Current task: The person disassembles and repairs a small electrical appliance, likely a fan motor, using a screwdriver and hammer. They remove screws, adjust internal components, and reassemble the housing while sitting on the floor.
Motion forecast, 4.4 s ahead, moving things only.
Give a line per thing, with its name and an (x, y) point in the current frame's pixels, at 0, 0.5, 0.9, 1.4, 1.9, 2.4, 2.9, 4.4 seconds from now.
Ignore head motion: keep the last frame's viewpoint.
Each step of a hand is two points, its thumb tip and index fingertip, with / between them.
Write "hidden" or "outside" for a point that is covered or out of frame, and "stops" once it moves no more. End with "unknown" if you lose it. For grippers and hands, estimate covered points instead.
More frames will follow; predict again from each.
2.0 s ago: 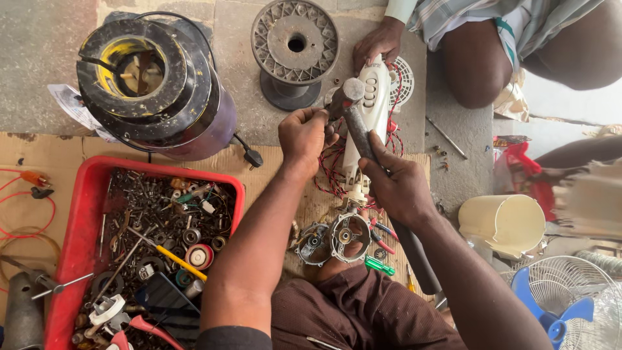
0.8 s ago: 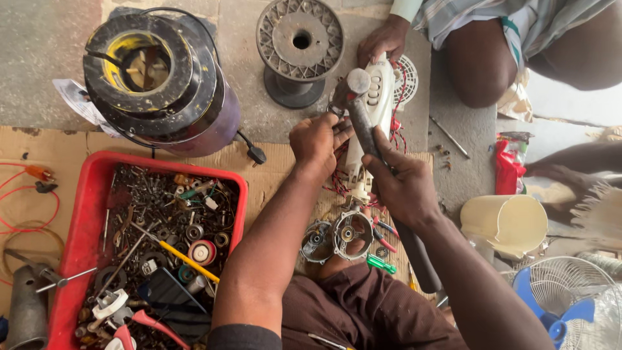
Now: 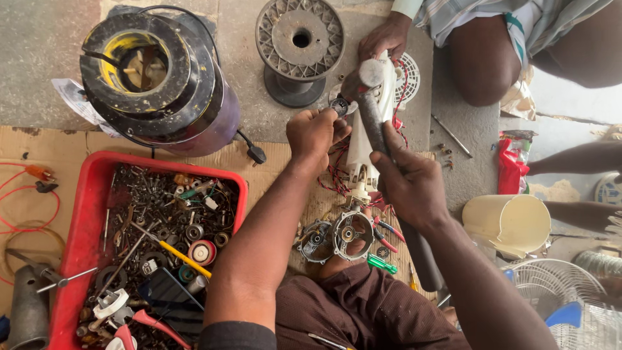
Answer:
hammer with dark handle: (387, 165) (384, 166) (381, 165) (429, 173) (498, 276) (495, 240) (462, 241) (462, 241)
small dark metal ring: (338, 105) (337, 107) (339, 107) (323, 183) (310, 250) (331, 277) (361, 282) (377, 276)
left hand: (333, 112)/(334, 116) (332, 110)/(332, 115) (333, 113)/(335, 117) (324, 118)/(325, 121) (304, 249)/(306, 239) (326, 279)/(328, 273) (355, 283)/(354, 277) (374, 274)/(367, 270)
right hand: (372, 160)/(383, 129) (369, 159)/(378, 130) (367, 157)/(376, 127) (422, 172)/(428, 137) (492, 268)/(492, 248) (491, 269)/(491, 254) (451, 292)/(449, 281) (385, 292)/(382, 266)

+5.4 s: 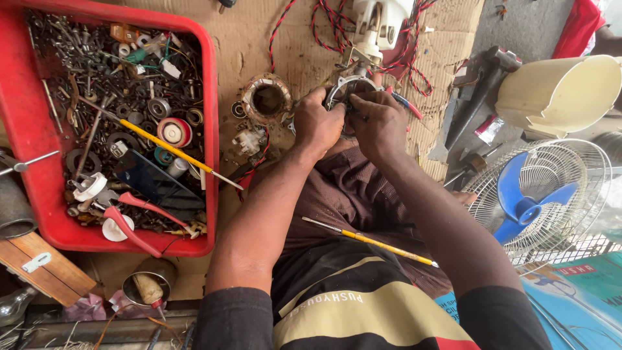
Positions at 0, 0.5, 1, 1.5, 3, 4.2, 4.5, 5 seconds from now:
small dark metal ring: (351, 117) (348, 104) (349, 107) (348, 107) (333, 21) (328, 17) (331, 10) (334, 18)
round spoked metal motor housing: (351, 103) (353, 105) (353, 108) (350, 107) (334, 23) (332, 23) (335, 14) (337, 23)
white plastic fan column: (379, 19) (379, 19) (379, 19) (379, 19) (505, 13) outside outside (481, 49)
red and black twisted cord: (364, 34) (364, 34) (364, 34) (364, 34) (364, 34) outside outside outside
left hand: (340, 103)/(336, 95) (342, 104)/(338, 99) (343, 106)/(341, 95) (339, 106)/(337, 93) (324, 11)/outside (322, 8)/outside (325, 3)/outside (328, 9)/outside
right hand: (351, 117)/(353, 95) (371, 104)/(380, 94) (357, 108)/(376, 102) (356, 107)/(374, 100) (423, 60)/(422, 52) outside outside (437, 94)/(435, 34)

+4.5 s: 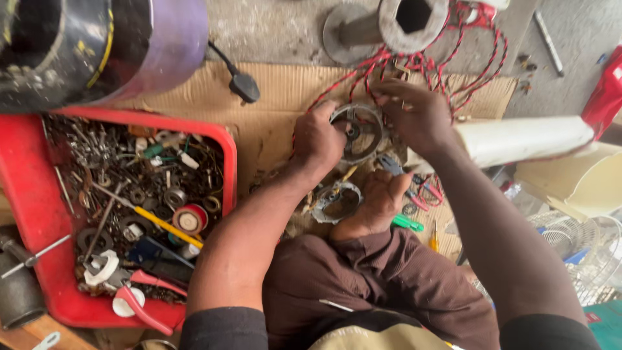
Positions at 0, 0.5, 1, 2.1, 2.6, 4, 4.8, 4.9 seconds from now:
white plastic fan column: (505, 141) (493, 176) (507, 138) (501, 155) stops
red and black twisted cord: (428, 68) (432, 98) stops
left hand: (345, 125)/(340, 107) (347, 127)/(341, 111) (346, 123)/(337, 106) (338, 126)/(333, 100) (337, 133)/(335, 92) (340, 133)/(343, 101) (341, 132)/(342, 97) (345, 131)/(345, 95)
right hand: (385, 106)/(385, 86) (450, 204)/(447, 148) (459, 169)/(459, 121) (353, 151)/(355, 130) (354, 149)/(357, 131) (363, 140)/(367, 123) (413, 239)/(416, 222) (423, 245)/(426, 229)

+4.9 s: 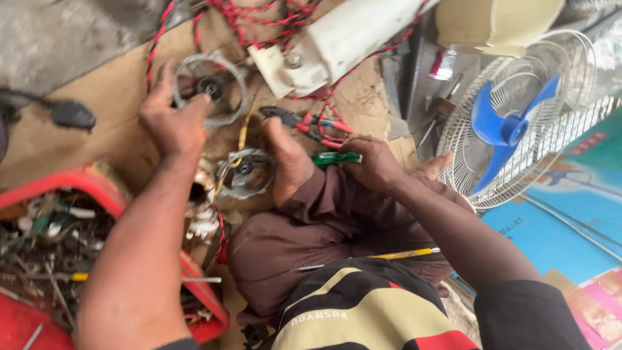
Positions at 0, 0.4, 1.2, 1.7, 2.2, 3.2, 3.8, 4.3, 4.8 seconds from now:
small dark metal ring: (209, 88) (208, 89) (202, 89) (209, 92) (214, 88) (197, 109) (195, 101) (193, 100) (285, 114)
round spoked metal motor housing: (210, 89) (206, 92) (204, 89) (210, 92) (218, 87) (202, 103) (200, 96) (196, 99) (202, 90)
long yellow screwdriver: (397, 256) (397, 256) (401, 220) (409, 204) (345, 225) stops
left hand: (203, 99)/(173, 63) (202, 98)/(171, 62) (196, 98)/(163, 61) (201, 99)/(173, 64) (200, 93)/(175, 60) (130, 251)/(99, 240) (256, 256)/(261, 256) (329, 218)/(325, 221) (334, 224)/(329, 223)
right hand: (352, 164)/(347, 147) (466, 158)/(465, 150) (408, 225)/(391, 214) (412, 204)/(393, 196) (285, 135)/(273, 124) (207, 121)/(199, 106) (215, 110)/(199, 96) (215, 104)/(193, 86) (298, 117)/(294, 105)

